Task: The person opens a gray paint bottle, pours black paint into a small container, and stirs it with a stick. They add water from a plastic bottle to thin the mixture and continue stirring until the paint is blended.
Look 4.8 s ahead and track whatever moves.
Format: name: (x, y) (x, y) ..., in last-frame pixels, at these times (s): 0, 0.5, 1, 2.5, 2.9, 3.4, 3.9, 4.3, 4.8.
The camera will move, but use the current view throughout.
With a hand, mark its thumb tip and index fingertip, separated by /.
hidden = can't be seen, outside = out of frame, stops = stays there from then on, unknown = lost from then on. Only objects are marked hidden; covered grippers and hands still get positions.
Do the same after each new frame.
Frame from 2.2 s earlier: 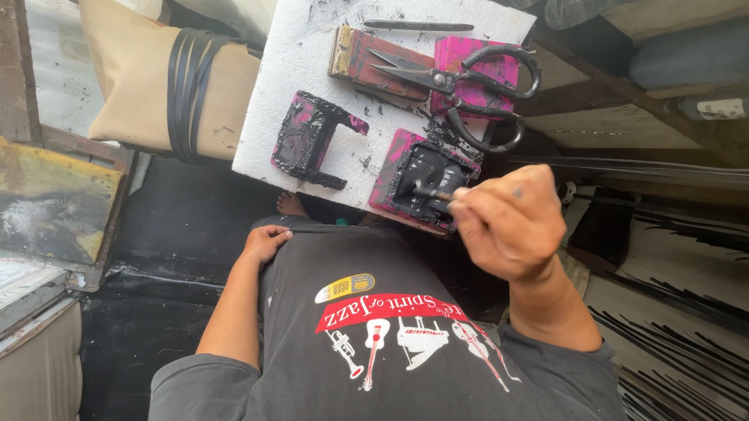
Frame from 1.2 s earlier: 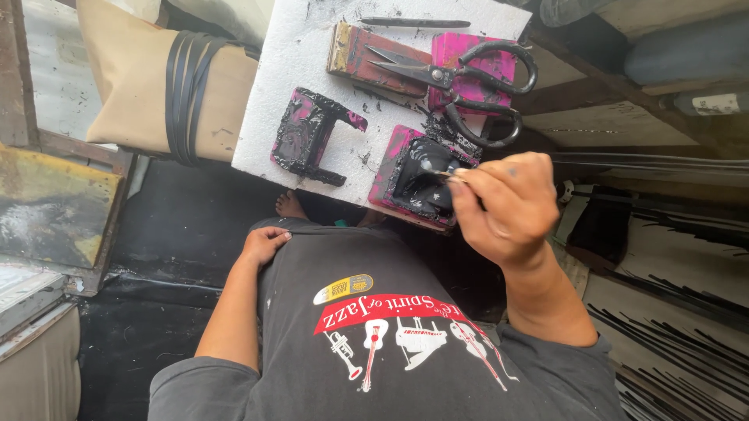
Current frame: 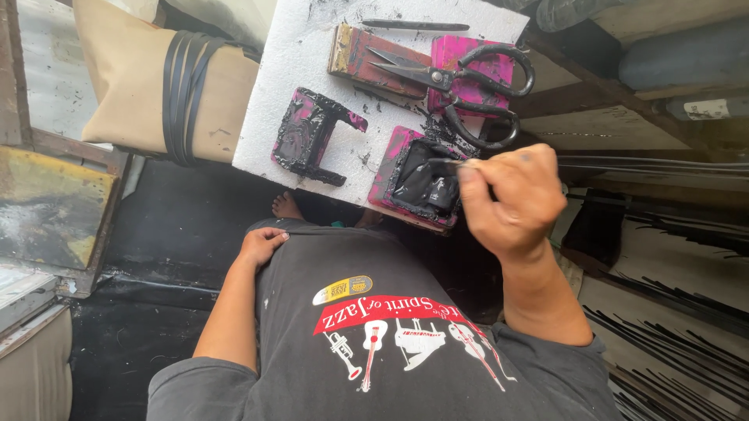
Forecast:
paint-coated flat stirring stick: (451, 161) (444, 177) (445, 170) (423, 206) (435, 182) (439, 182) (440, 150) (423, 150) (421, 180)
right hand: (462, 169)/(460, 175) (458, 188)/(459, 191) (465, 174)/(464, 176) (439, 203)/(438, 201) (455, 188)/(454, 186) (462, 183)/(459, 184) (452, 157)/(451, 155) (435, 153)/(432, 150) (432, 187)/(431, 183)

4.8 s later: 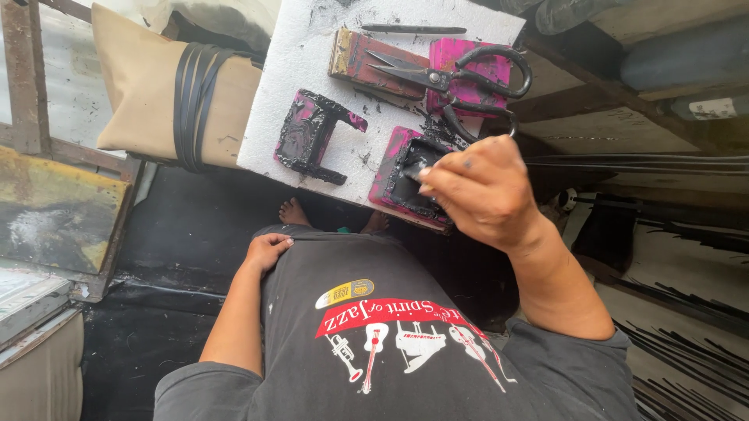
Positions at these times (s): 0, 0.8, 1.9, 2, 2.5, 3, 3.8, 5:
paint-coated flat stirring stick: (418, 174) (429, 181) (432, 180) (461, 167) (438, 169) (432, 151) (409, 209) (464, 147)
left hand: (292, 242)/(291, 239) (291, 242)/(289, 239) (291, 240)/(290, 237) (291, 240)/(289, 237) (291, 241)/(290, 237) (290, 241)/(290, 237) (288, 237)/(287, 235) (274, 238)/(272, 235)
right hand: (429, 181)/(428, 178) (437, 191)/(438, 189) (456, 185)/(456, 191) (478, 174)/(478, 180) (461, 169)/(461, 171) (443, 160)/(443, 159) (409, 242)/(403, 239) (485, 146)/(485, 152)

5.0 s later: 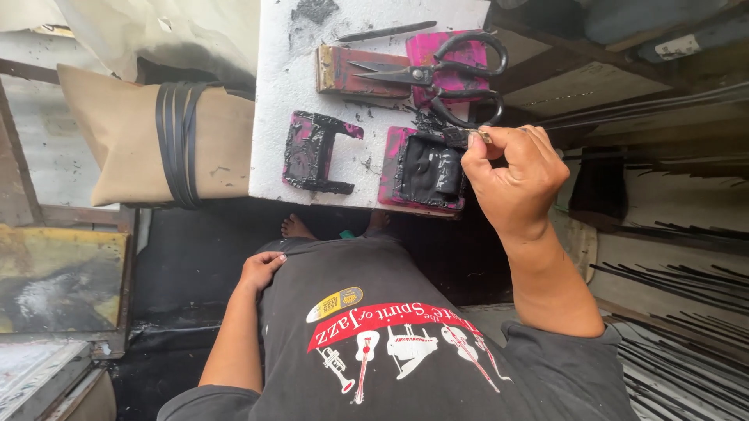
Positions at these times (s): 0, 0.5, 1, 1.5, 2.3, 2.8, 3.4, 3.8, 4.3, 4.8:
paint-coated flat stirring stick: (461, 136) (448, 135) (433, 139) (426, 140) (458, 138) (441, 135) (424, 165) (436, 167) (469, 195) (425, 218)
left hand: (287, 258)/(285, 255) (285, 257)/(284, 253) (284, 256)/(283, 252) (286, 256)/(285, 253) (288, 258)/(287, 255) (289, 258)/(287, 255) (287, 257)/(286, 254) (286, 258)/(282, 252) (247, 248)/(240, 240) (247, 237)/(242, 231)
right hand: (480, 130)/(481, 137) (467, 130)/(465, 131) (449, 139)/(445, 141) (438, 152)/(439, 156) (477, 141)/(478, 143) (456, 132)/(452, 134) (441, 168)/(435, 170) (452, 178)/(445, 176) (476, 216)/(472, 212) (423, 242)/(420, 245)

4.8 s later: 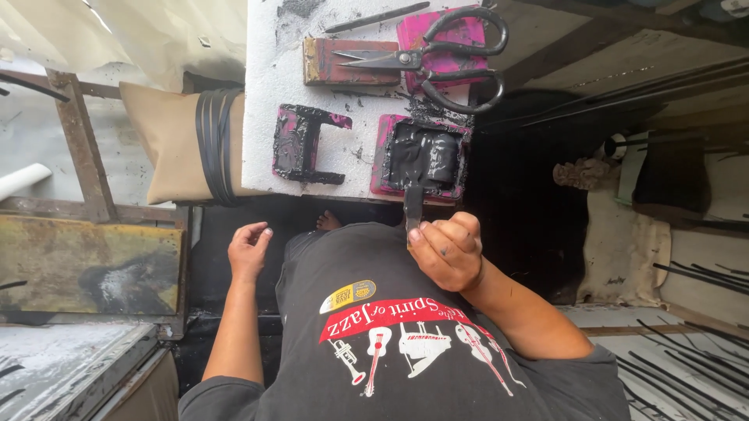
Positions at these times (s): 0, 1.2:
paint-coated flat stirring stick: (413, 207) (436, 96)
left hand: (268, 232)/(264, 226) (272, 261)/(270, 256)
right hand: (412, 232)/(408, 235) (448, 68)/(456, 83)

